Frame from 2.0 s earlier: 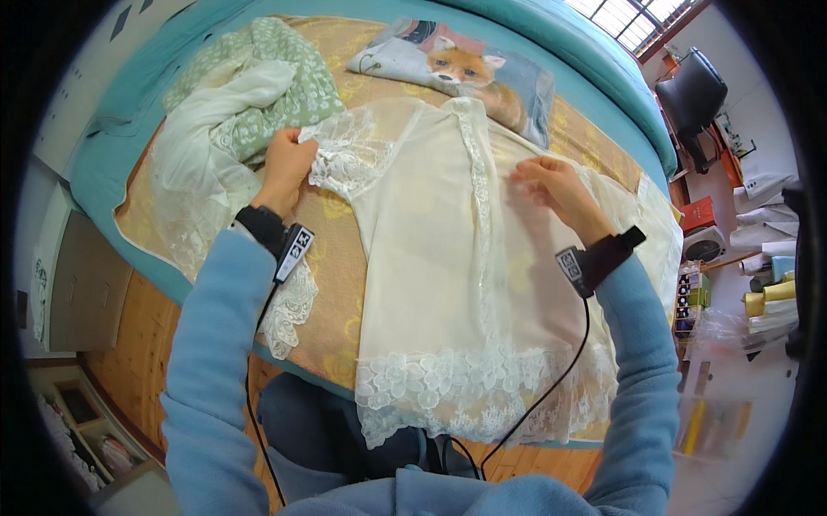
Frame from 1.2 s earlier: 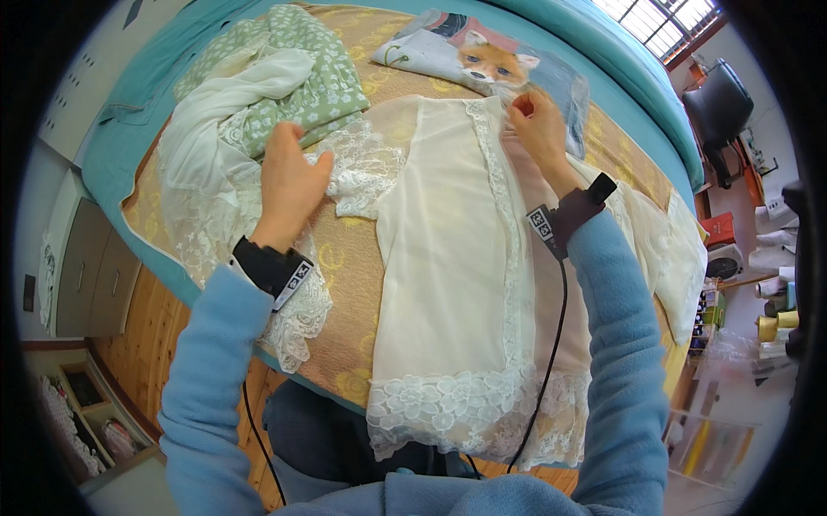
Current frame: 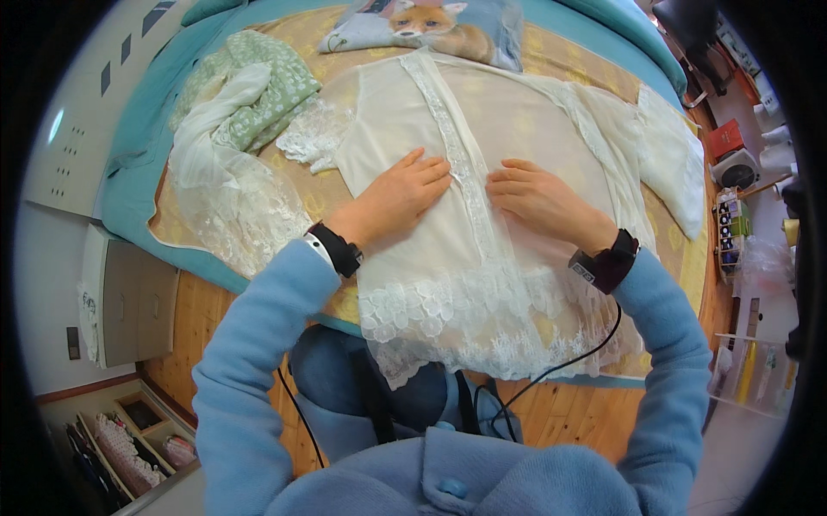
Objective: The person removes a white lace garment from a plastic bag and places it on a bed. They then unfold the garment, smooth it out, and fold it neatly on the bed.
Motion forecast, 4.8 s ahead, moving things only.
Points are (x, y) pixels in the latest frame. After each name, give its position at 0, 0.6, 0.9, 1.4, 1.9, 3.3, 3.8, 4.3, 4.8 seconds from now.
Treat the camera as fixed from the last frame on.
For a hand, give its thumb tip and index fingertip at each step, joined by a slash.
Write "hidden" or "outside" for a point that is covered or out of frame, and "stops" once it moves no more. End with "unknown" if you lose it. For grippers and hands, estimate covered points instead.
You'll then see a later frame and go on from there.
white lace blouse: (491, 213) (485, 190) (482, 187) (483, 194) (496, 214) (517, 220) (534, 241) (517, 239) (519, 227)
left hand: (434, 195)/(451, 182) (449, 132)/(454, 101) (430, 131)/(431, 103) (445, 158)/(455, 121) (412, 168)/(417, 128) (378, 369)/(364, 351) (511, 379)/(522, 375) (502, 372)/(510, 367) (506, 373)/(507, 372)
right hand: (509, 209)/(495, 196) (495, 212)/(480, 200) (493, 218)/(473, 202) (493, 220)/(461, 207) (504, 213)/(468, 208) (542, 362)/(546, 365) (675, 325)/(668, 332) (637, 338)/(628, 349) (609, 340)/(601, 352)

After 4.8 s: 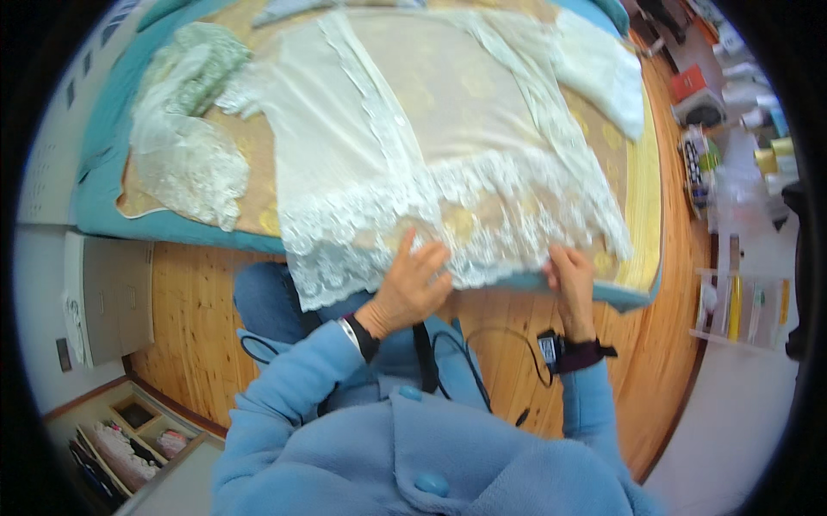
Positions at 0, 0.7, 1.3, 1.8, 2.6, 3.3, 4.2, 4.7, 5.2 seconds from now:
white lace blouse: (433, 135) (446, 128) (439, 128) (436, 135) (421, 138) (431, 136) (421, 120) (417, 122) (427, 109)
left hand: (443, 284)/(441, 279) (439, 253)/(453, 220) (479, 184)/(483, 166) (451, 67)/(451, 83) (458, 31)/(459, 36) (456, 35)/(464, 44) (416, 14)/(415, 25) outside outside
right hand: (555, 245)/(550, 260) (633, 210)/(637, 209) (638, 215)/(643, 219) (680, 193)/(678, 201) (595, 59)/(589, 67) (581, 33)/(584, 34) (575, 36)/(574, 38) (569, 38)/(568, 39) (559, 41)/(560, 30)

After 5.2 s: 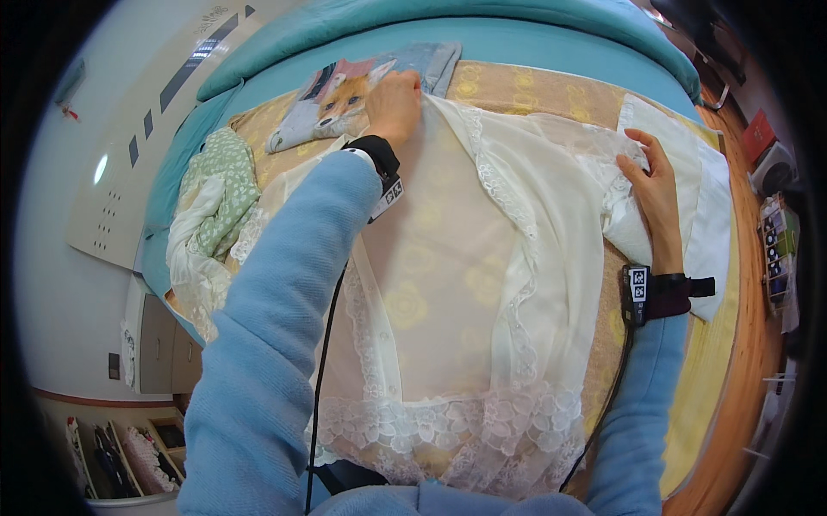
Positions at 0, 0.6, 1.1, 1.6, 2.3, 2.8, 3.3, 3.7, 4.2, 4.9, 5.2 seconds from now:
white lace blouse: (446, 277) (453, 285) (446, 288) (441, 290) (439, 289) (434, 292) (444, 294) (446, 292) (443, 288) (445, 295) (444, 296)
left hand: (420, 88)/(415, 89) (448, 95)/(450, 107) (451, 106)/(453, 121) (470, 127)/(469, 129) (434, 127)/(424, 128) (429, 118)/(408, 119) (485, 123)/(484, 118) (491, 126)/(488, 120) (488, 103)/(476, 97) (563, 134)/(557, 146) (569, 116)/(557, 129)
right hand: (621, 156)/(623, 136) (625, 151)/(625, 135) (632, 145)/(636, 136) (623, 164)/(627, 129) (625, 154)/(625, 134) (618, 146)/(618, 159) (608, 154)/(612, 145) (605, 160)/(610, 140) (624, 141)/(626, 141) (587, 144)/(593, 143) (608, 139)/(608, 142)

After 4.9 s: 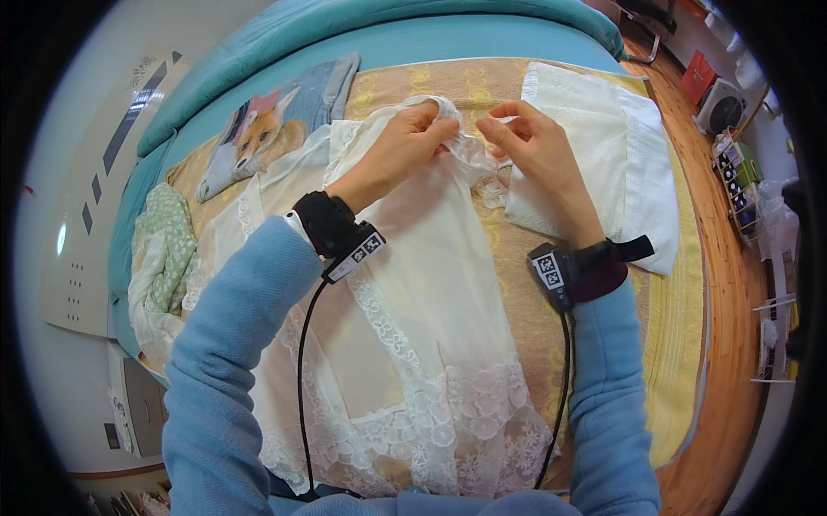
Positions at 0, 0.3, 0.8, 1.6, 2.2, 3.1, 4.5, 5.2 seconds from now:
left hand: (455, 121)/(454, 135) (456, 102)/(449, 118) (488, 103)/(486, 115) (361, 286)/(365, 301) (319, 296)/(334, 291) (356, 142)/(344, 149) (344, 130)/(343, 129) (321, 123)/(321, 119)
right hand: (482, 124)/(494, 122) (507, 113)/(509, 116) (552, 120)/(555, 117) (508, 183)/(521, 166) (522, 185)/(529, 184) (519, 131)/(528, 144) (524, 152)/(532, 135) (525, 154)/(527, 134)

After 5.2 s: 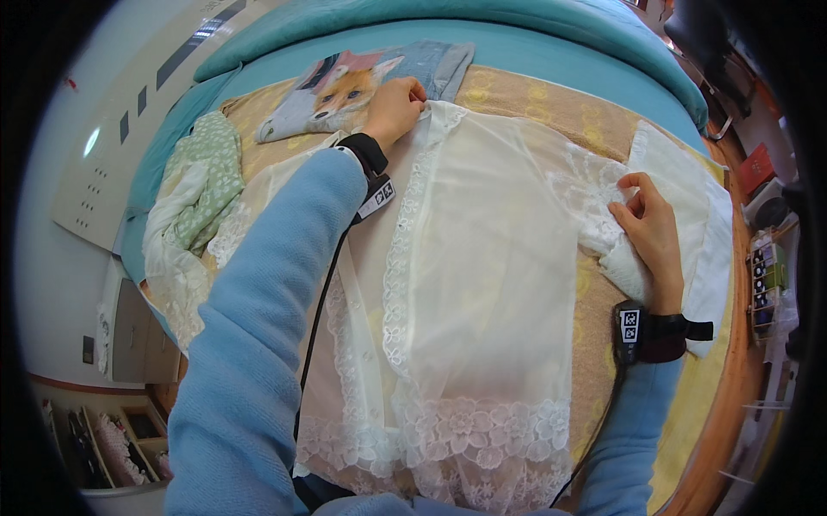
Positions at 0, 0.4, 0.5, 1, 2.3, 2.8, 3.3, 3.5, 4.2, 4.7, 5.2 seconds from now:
white lace blouse: (401, 303) (400, 303) (404, 315) (404, 303) (412, 317) (367, 409) (352, 406) (337, 417) (376, 413) (377, 401) (385, 383)
left hand: (420, 102)/(420, 97) (445, 125)/(433, 132) (443, 130)/(433, 134) (282, 160)/(282, 159) (337, 239)/(338, 222) (346, 465)/(367, 462) (388, 466)/(412, 457) (404, 446)/(441, 439) (432, 472)/(457, 455) (431, 476)/(452, 463) (444, 494)/(435, 482)
right hand: (618, 206)/(625, 189) (618, 207)/(625, 188) (619, 206)/(624, 189) (625, 205)/(627, 189) (615, 194)/(616, 180) (615, 454)/(616, 440) (474, 489)/(463, 488) (482, 506)/(477, 502) (526, 513)/(554, 505) (588, 483)/(603, 473) (620, 479)/(627, 459)

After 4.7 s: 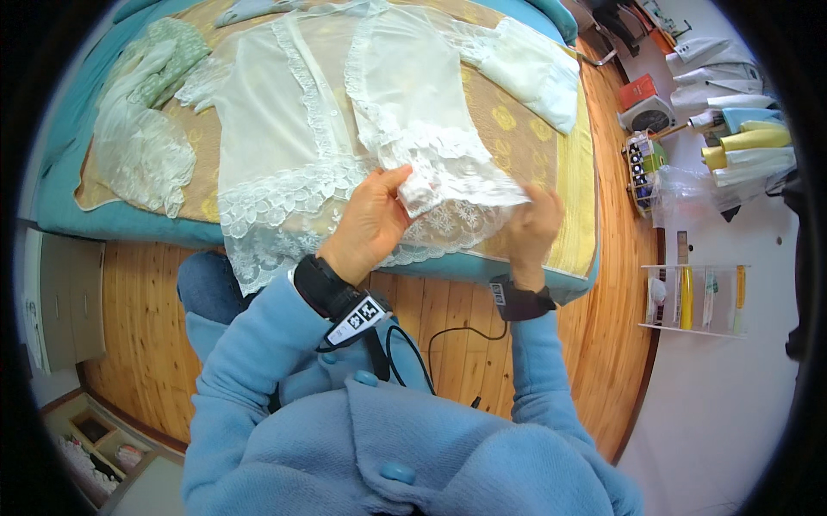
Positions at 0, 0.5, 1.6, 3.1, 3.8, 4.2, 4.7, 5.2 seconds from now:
white lace blouse: (351, 129) (348, 134) (343, 139) (351, 135) (342, 124) (349, 124) (345, 120) (342, 113)
left hand: (405, 164)/(415, 165) (411, 224)/(400, 222) (385, 177)/(384, 176) (384, 246)/(395, 253) (404, 260)/(408, 269) (406, 262)/(410, 272) (400, 284)/(397, 298) (357, 120)/(365, 110)
right hand: (519, 206)/(525, 183) (544, 220)/(541, 197) (442, 222)/(441, 229) (536, 205)/(543, 213) (380, 122)/(397, 117) (413, 94)/(417, 102) (422, 62)/(416, 61) (371, 31)/(388, 41)

